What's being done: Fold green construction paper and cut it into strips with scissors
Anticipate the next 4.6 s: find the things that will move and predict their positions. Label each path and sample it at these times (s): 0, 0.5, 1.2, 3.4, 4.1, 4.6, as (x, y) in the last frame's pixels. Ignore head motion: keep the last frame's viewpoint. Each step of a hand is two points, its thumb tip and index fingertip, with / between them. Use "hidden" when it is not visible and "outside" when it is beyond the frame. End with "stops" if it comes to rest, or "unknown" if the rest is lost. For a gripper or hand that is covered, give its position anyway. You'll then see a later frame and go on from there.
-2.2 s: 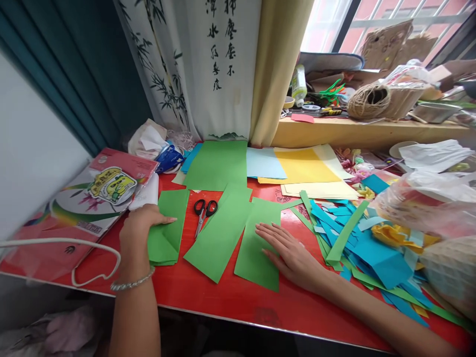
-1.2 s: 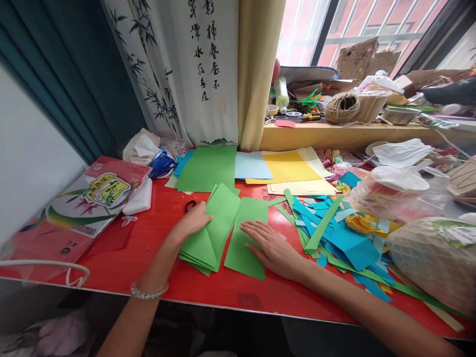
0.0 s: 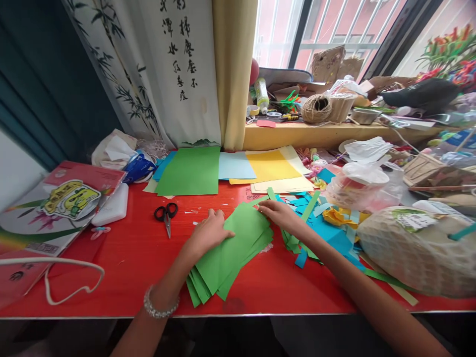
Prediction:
stack of folded green paper: (223, 250) (223, 231) (226, 210) (106, 230) (130, 230) (125, 229)
black-handled scissors: (167, 216) (167, 216) (167, 216) (159, 214) (207, 226) (226, 236)
left hand: (233, 232)/(227, 224) (229, 219)/(228, 218) (200, 203)/(192, 184) (94, 257)/(96, 274) (122, 244)/(79, 240) (223, 198)/(222, 191)
right hand: (261, 204)/(256, 202) (252, 218)/(253, 193) (257, 205)/(250, 198) (159, 242)/(157, 228) (208, 248)/(201, 237) (229, 230)/(221, 218)

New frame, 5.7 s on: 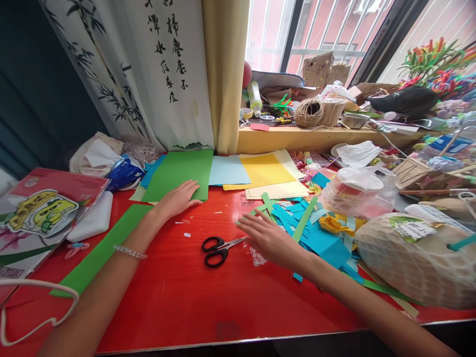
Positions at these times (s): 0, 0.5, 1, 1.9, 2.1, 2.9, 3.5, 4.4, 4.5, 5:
black-handled scissors: (222, 249) (209, 250) (279, 196) (286, 207) stops
large green paper sheet: (181, 175) (181, 175) (181, 175) (182, 175) (182, 175) (192, 220) (218, 266) (225, 256) (225, 255) (211, 254)
left hand: (201, 201)/(200, 187) (195, 199)/(198, 190) (194, 199)/(198, 193) (198, 195)/(190, 196) (198, 187)/(189, 189) (237, 260)/(245, 247) outside/(190, 311) (233, 246)/(233, 246) (234, 243)/(234, 245) (220, 241)/(217, 245)
right hand: (246, 240)/(235, 227) (215, 256)/(201, 248) (284, 203)/(268, 194) (248, 233)/(245, 221) (255, 223)/(253, 221) (262, 217)/(255, 206) (247, 237)/(238, 228) (252, 231)/(241, 218) (249, 231)/(241, 217) (274, 247)/(264, 235)

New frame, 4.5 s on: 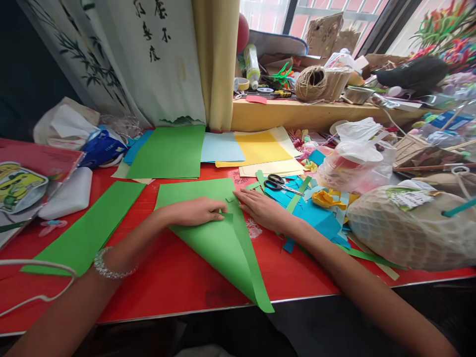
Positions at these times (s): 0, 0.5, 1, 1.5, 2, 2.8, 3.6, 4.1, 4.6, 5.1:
large green paper sheet: (216, 230) (200, 228) (198, 227) (197, 228) (198, 214) (199, 204) (204, 206) stops
left hand: (224, 217)/(224, 220) (210, 216)/(207, 221) (210, 216)/(207, 221) (210, 216)/(208, 221) (216, 202)/(219, 198) (218, 238)/(231, 225) (217, 235)/(232, 223) (216, 236)/(231, 222) (217, 235)/(232, 222) (219, 231)/(233, 219)
right hand: (241, 206)/(233, 193) (265, 220)/(256, 210) (277, 215)/(273, 210) (263, 216)/(254, 213) (237, 290)/(218, 266) (235, 298)/(228, 265) (237, 316)/(234, 279) (239, 312)/(234, 279) stops

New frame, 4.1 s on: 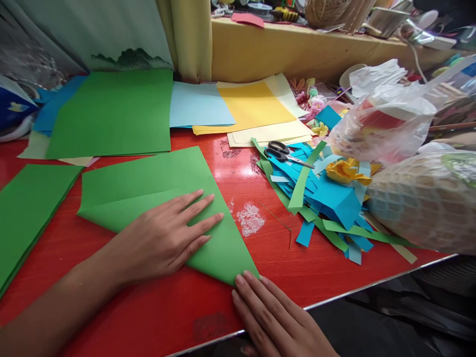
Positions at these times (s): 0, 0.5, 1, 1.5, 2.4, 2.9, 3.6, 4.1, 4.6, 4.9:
black-handled scissors: (284, 154) (284, 154) (284, 154) (284, 154) (284, 154) (284, 154) (282, 150) (273, 134) (205, 204) (201, 210)
large green paper sheet: (171, 203) (171, 204) (172, 204) (171, 206) (176, 212) (173, 216) (192, 235) (168, 264) (159, 231) (161, 205)
left hand: (201, 238)/(221, 216) (202, 237)/(222, 215) (204, 232)/(223, 211) (202, 236)/(224, 213) (151, 217)/(159, 182) (117, 208)/(116, 176) (159, 246)/(146, 211) (147, 213)/(141, 199) (148, 179)/(150, 171) (142, 164)/(138, 147)
right hand: (241, 348)/(231, 297) (242, 340)/(231, 297) (242, 340)/(231, 299) (243, 342)/(236, 297) (282, 336)/(256, 304) (295, 342)/(268, 316) (306, 169)/(291, 159) (278, 132)/(272, 122) (216, 224)/(197, 229) (217, 229)/(198, 234)

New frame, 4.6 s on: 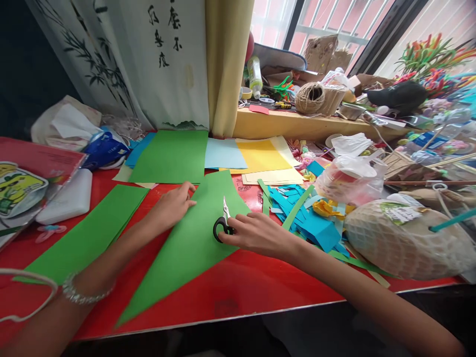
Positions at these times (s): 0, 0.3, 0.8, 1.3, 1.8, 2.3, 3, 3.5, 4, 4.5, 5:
black-handled scissors: (225, 222) (221, 227) (237, 227) (242, 234) (248, 234) (251, 257) (250, 252) (252, 251) (250, 251) stops
large green paper sheet: (195, 236) (196, 219) (199, 206) (191, 172) (196, 158) (201, 155) (199, 149) (211, 152) (210, 152) stops
left hand: (194, 200)/(195, 195) (191, 190)/(189, 180) (187, 188)/(182, 192) (165, 165)/(164, 168) (159, 160)/(160, 161) (164, 164)/(164, 166) (161, 163)/(163, 164) (165, 167)/(167, 170) stops
right hand: (237, 231)/(224, 234) (236, 236)/(223, 239) (241, 232)/(238, 214) (238, 242)/(223, 225) (242, 251)/(234, 230) (238, 280)/(224, 249) (242, 263)/(225, 244) (243, 260)/(224, 242) (241, 256)/(224, 243) (241, 255)/(225, 246) (238, 255)/(228, 248)

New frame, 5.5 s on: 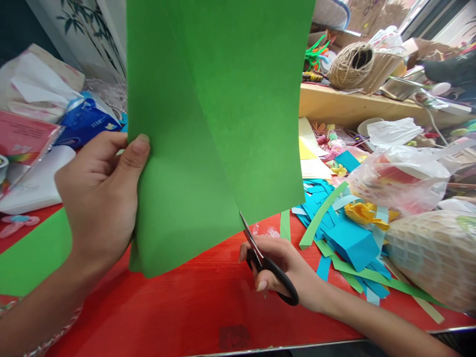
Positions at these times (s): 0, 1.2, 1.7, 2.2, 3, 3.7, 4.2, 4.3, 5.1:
black-handled scissors: (260, 258) hidden hidden (391, 263) (271, 263) (262, 257) stops
large green paper sheet: (214, 127) (207, 122) (210, 122) (213, 124) (214, 131) (226, 139) stops
left hand: (146, 144)/(151, 147) (144, 142)/(150, 144) (144, 141)/(150, 143) (146, 142)/(150, 144) (154, 146)/(155, 145) (165, 156)/(165, 156) stops

